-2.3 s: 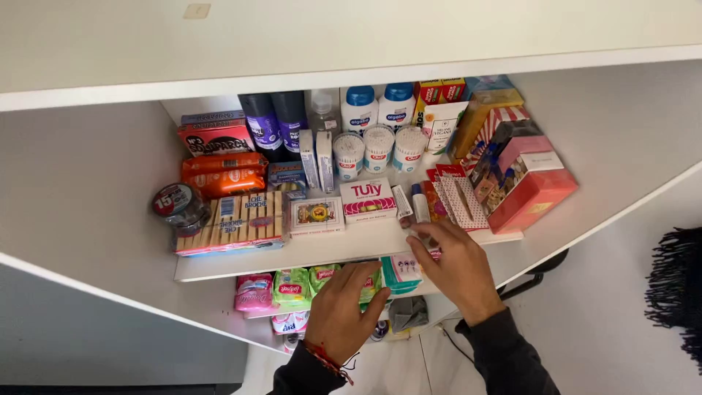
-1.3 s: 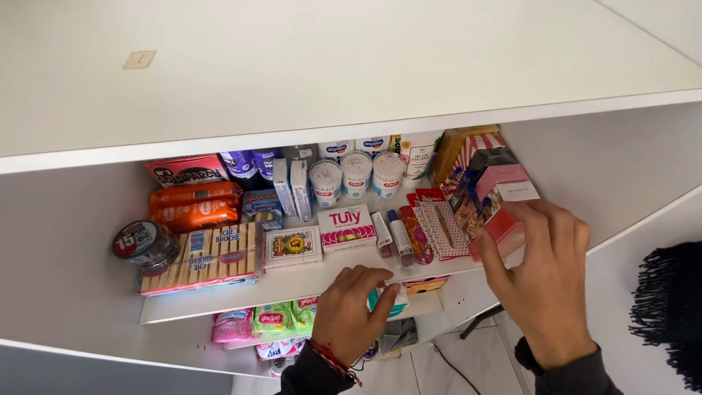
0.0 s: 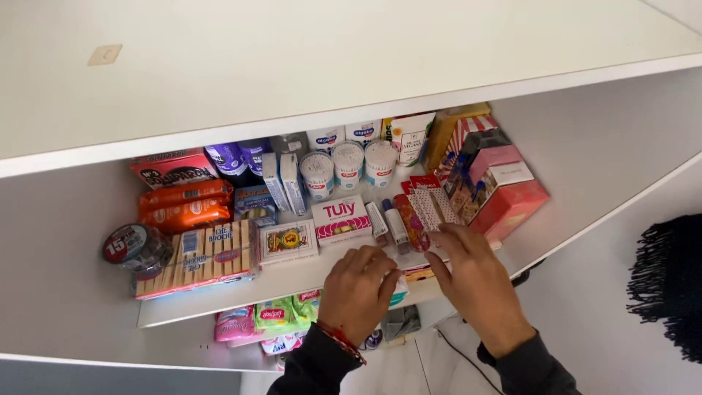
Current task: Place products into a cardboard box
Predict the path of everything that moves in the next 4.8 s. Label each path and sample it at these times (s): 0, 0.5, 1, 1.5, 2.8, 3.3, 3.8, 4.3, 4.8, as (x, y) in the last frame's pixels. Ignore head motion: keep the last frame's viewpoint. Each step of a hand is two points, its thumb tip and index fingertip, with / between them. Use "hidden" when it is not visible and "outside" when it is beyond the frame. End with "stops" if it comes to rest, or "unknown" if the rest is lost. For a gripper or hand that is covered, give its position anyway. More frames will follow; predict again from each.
pink and red perfume boxes: (502, 192) (502, 192) (487, 160) (486, 158) (473, 178) (475, 183) (495, 193) (558, 381) outside
red-and-white striped box with black end: (466, 140) (466, 140) (477, 117) (478, 124) (450, 145) (443, 146) (458, 146) (564, 296) outside
left hand: (397, 271)/(390, 271) (411, 271)/(409, 270) (459, 158)/(483, 120) (469, 149)/(481, 126) (452, 157)/(464, 120) (450, 159)/(454, 121) (464, 160)/(475, 117) (569, 319)/(577, 267) outside
right hand: (430, 255)/(431, 234) (440, 254)/(438, 239) (467, 189)/(500, 150) (462, 184)/(483, 157) (463, 169)/(489, 148) (461, 171)/(478, 148) (488, 164)/(509, 140) (575, 337)/(596, 304) outside

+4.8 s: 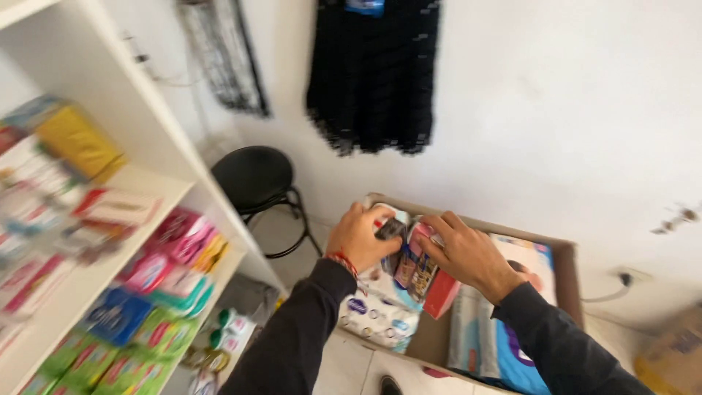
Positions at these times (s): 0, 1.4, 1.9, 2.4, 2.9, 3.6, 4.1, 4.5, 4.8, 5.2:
pink and red perfume boxes: (427, 274) (452, 297) (442, 309) (433, 314) (429, 311) (431, 313) (434, 308) hidden hidden hidden
red-and-white striped box with black end: (387, 228) hidden (432, 350) (428, 352) (427, 360) (419, 351) hidden hidden hidden hidden
left hand: (407, 240)/(393, 216) (422, 357)/(438, 347) (440, 367)/(433, 347) (433, 364)/(420, 344) (436, 372)/(418, 346) (422, 368)/(408, 333) (438, 336)/(435, 326) (459, 299)/(461, 276) (403, 254)/(401, 229) (211, 236)/(231, 227)
right hand: (421, 240)/(422, 223) (450, 278)/(460, 274) (438, 295)/(450, 288) (423, 305)/(434, 299) (416, 323)/(434, 300) (420, 309)/(430, 312) (441, 306)/(453, 308) (459, 279)/(445, 266) (405, 257)/(395, 235) (248, 287)/(233, 240)

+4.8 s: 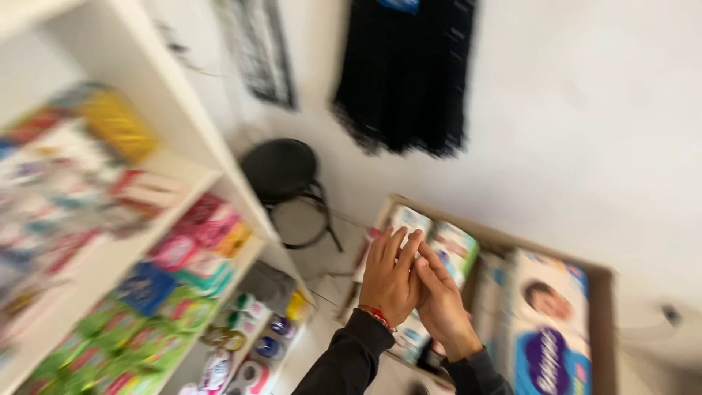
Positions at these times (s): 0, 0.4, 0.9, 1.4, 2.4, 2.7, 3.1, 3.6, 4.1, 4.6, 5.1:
gold box: (118, 126) (118, 126) (118, 126) (118, 126) (138, 138) (140, 143) (136, 197) (92, 185) (81, 187) (77, 190) (113, 196)
tall light-blue Hydra box: (75, 99) (75, 99) (75, 99) (75, 99) (75, 99) (75, 99) (75, 99) (75, 99) (98, 125) (119, 129) (147, 124)
left hand: (417, 258)/(419, 232) (225, 221)/(246, 214) (116, 260)/(127, 291) (130, 227)/(134, 234) (139, 212)/(141, 207) (132, 229)/(135, 220) (142, 211)/(100, 174) (118, 188)/(95, 194) (101, 192)/(81, 189) (107, 191)/(78, 190) (141, 208)/(104, 192)
right hand: (421, 261)/(414, 238) (256, 274)/(248, 227) (135, 292)/(128, 291) (130, 201)/(129, 201) (155, 138)/(135, 115) (163, 140)/(142, 126) (159, 201)/(131, 178) (103, 131)/(93, 124) (125, 123)/(84, 93) (148, 135)/(118, 106) (149, 145)/(151, 97)

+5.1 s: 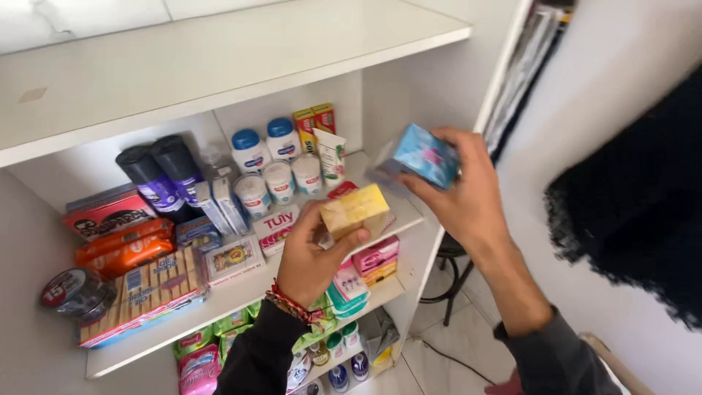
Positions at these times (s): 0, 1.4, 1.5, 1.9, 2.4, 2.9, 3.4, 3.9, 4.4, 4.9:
gold box: (355, 214) outside outside outside outside outside outside outside stops
tall light-blue Hydra box: (419, 159) outside outside outside outside outside outside outside outside outside
left hand: (370, 236)/(347, 205) outside outside outside outside outside outside outside outside outside
right hand: (406, 178)/(437, 135) outside outside outside outside outside outside outside outside outside

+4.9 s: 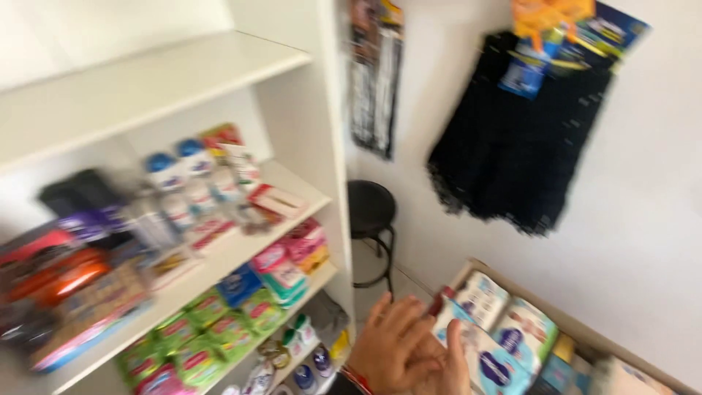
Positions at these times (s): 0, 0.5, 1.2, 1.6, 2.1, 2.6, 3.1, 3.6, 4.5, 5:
pink and white Tuly box: (211, 232) (211, 232) (211, 232) (218, 233) (229, 224) (184, 254) (200, 253) (211, 241) (211, 241) (200, 240)
white playing-card box: (170, 267) (170, 267) (170, 267) (170, 267) (170, 267) (170, 267) (178, 270) (191, 258) stops
left hand: (438, 363)/(433, 321) (253, 308)/(264, 304) (230, 281)/(227, 297) (215, 296)/(214, 311) (200, 318)/(201, 331) (196, 319)/(198, 332) (181, 308)/(181, 321) (179, 260)/(153, 251) (165, 259)/(134, 256) (158, 251)/(127, 244)
right hand: (458, 320)/(399, 307) (273, 349)/(266, 318) (244, 256)/(239, 244) (235, 247)/(217, 221) (246, 242)/(224, 212) (199, 272)/(175, 243) (217, 272)/(189, 239) (226, 259)/(199, 220) (231, 260)/(201, 223) (222, 254)/(186, 232)

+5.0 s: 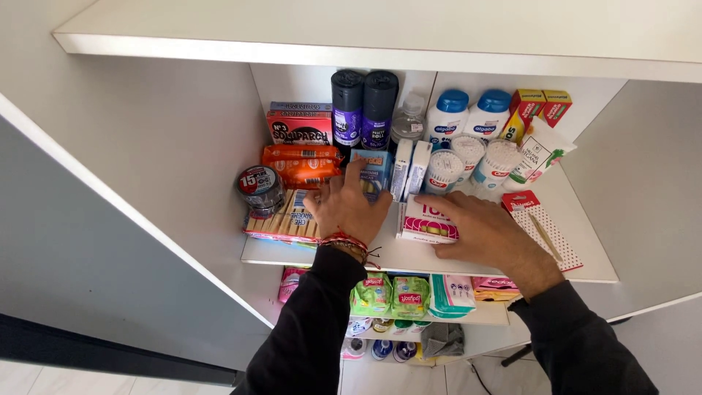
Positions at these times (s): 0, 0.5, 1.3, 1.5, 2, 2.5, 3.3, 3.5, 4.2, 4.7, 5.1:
small blue box with orange label: (370, 173) (387, 171) (418, 225) (420, 234) (505, 363) outside outside outside outside outside hidden
left hand: (384, 195)/(363, 167) (390, 204)/(373, 161) (409, 259)/(390, 201) (410, 261)/(389, 209) (482, 386)/(484, 325) outside outside outside outside outside outside
right hand: (439, 250)/(420, 196) (427, 255)/(433, 196) (416, 266)/(429, 194) (414, 275)/(430, 207) outside/(531, 343) outside outside outside outside outside outside/(430, 387)

